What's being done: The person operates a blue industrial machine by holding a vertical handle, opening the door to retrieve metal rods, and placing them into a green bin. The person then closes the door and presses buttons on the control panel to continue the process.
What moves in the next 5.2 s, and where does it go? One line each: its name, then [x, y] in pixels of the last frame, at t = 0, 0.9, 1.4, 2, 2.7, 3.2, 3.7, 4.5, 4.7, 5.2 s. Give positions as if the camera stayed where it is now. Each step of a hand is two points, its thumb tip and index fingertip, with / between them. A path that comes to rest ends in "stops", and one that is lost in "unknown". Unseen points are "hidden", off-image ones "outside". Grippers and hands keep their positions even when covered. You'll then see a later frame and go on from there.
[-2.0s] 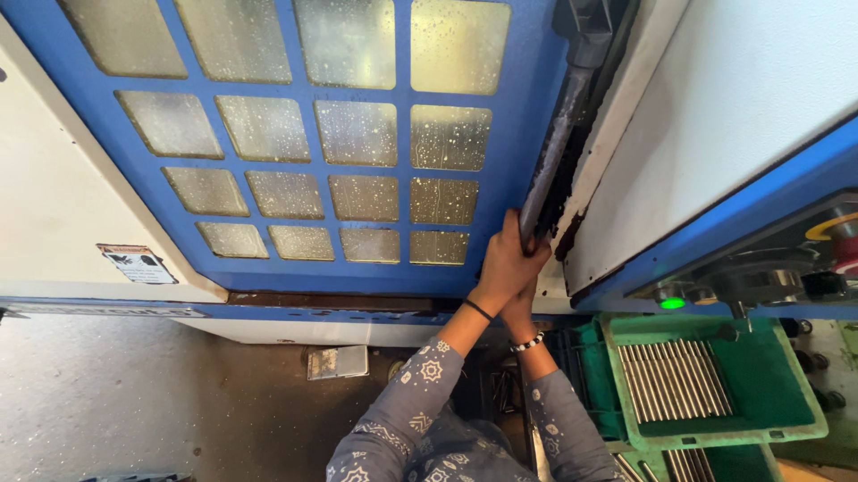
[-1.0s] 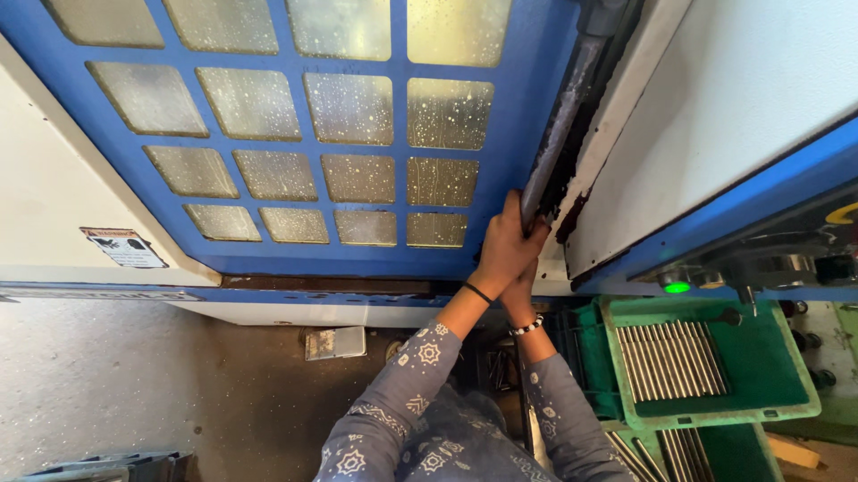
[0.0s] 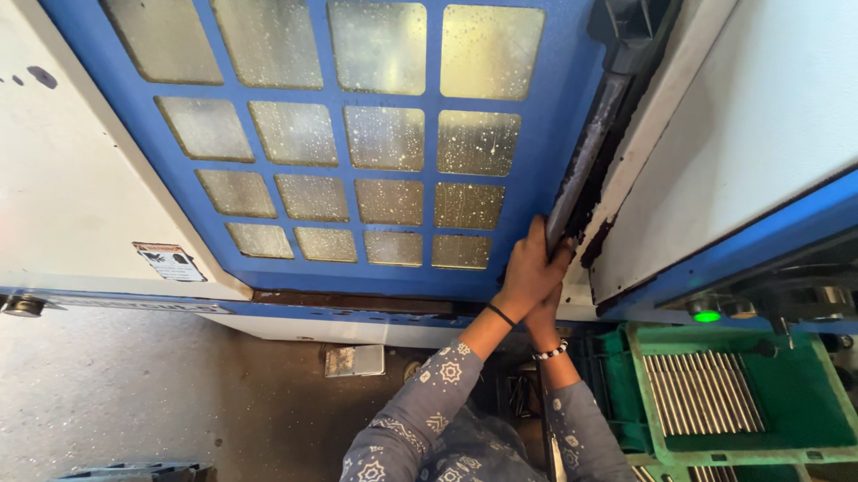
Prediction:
right hand: [519, 276]/[529, 262] [518, 275]/[527, 259] [518, 274]/[530, 257] [518, 274]/[527, 258] [517, 273]/[527, 258] [524, 276]/[531, 263] [526, 274]/[537, 258] [535, 278]/[548, 253] [532, 279]/[539, 255] [529, 279]/[534, 263]

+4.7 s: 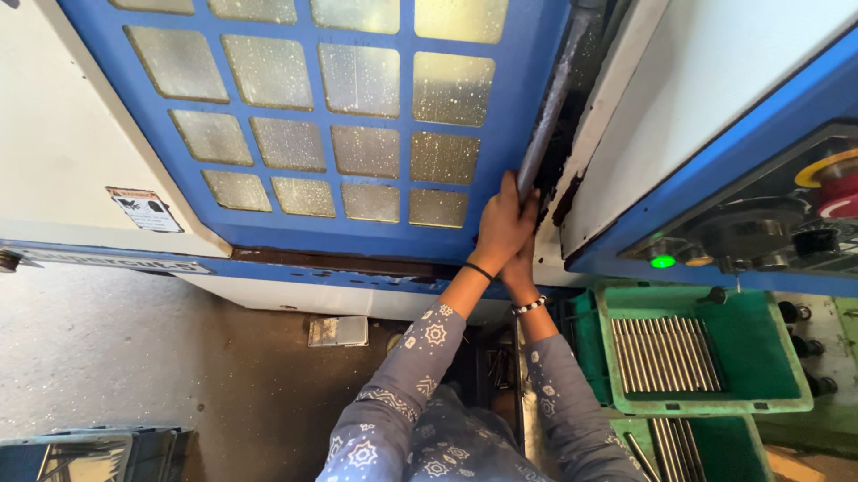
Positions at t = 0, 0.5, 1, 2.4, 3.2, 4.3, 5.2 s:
left hand: [536, 192]/[520, 179] [535, 193]/[520, 178] [534, 192]/[517, 175] [539, 189]/[522, 188] [544, 193]/[533, 191] [548, 194]/[533, 195] [539, 195]/[536, 184]

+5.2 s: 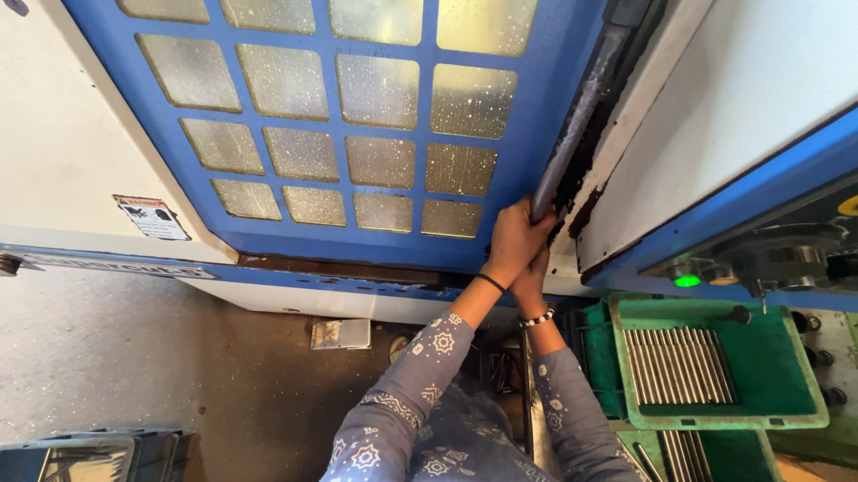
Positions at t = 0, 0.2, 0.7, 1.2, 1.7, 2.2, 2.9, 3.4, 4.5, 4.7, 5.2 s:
left hand: [552, 211]/[550, 200] [553, 212]/[552, 203] [561, 209]/[546, 212] [556, 209]/[543, 211] [554, 211]/[544, 206] [562, 211]/[541, 212] [562, 210]/[541, 216] [555, 209]/[549, 207] [561, 208]/[541, 219] stops

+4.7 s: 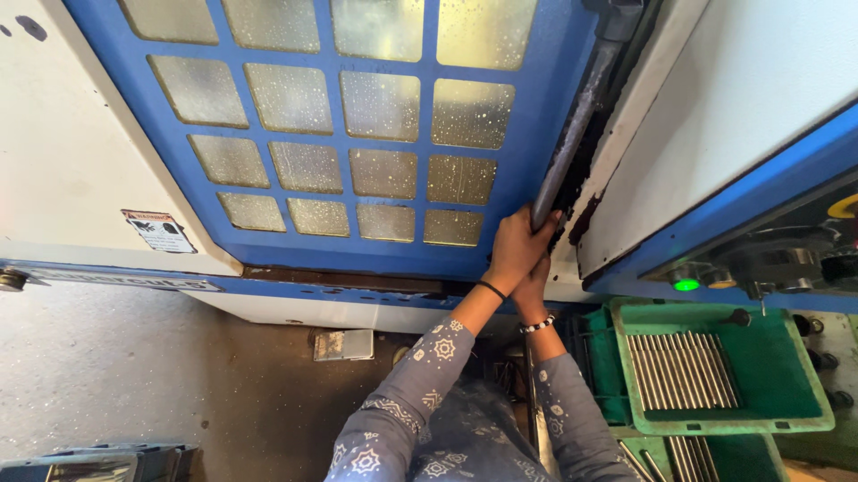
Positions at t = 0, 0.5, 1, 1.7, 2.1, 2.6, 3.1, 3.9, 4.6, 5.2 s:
left hand: [558, 213]/[541, 223] [563, 215]/[539, 225] [535, 205]/[545, 223] [527, 203]/[536, 199] [529, 205]/[505, 172] [549, 216]/[499, 175] [544, 223]/[492, 177] [543, 224]/[495, 177] [543, 225]/[494, 177] [546, 223]/[511, 191]
right hand: [508, 249]/[513, 235] [510, 249]/[517, 234] [509, 249]/[514, 238] [515, 248]/[520, 230] [513, 247]/[519, 231] [501, 246]/[532, 224] [494, 254]/[527, 227] [497, 251]/[531, 226] [500, 252]/[531, 227] [495, 254]/[514, 237]

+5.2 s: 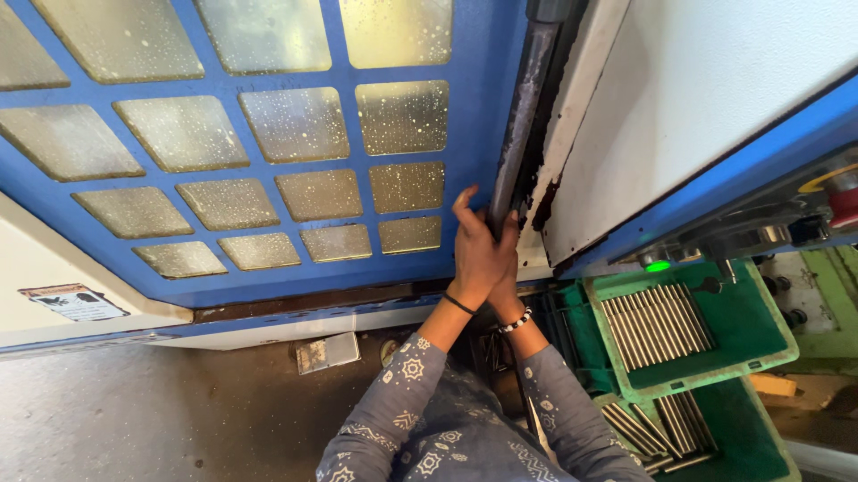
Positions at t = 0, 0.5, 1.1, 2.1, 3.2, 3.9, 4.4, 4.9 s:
left hand: [513, 216]/[472, 188] [514, 211]/[496, 215] stops

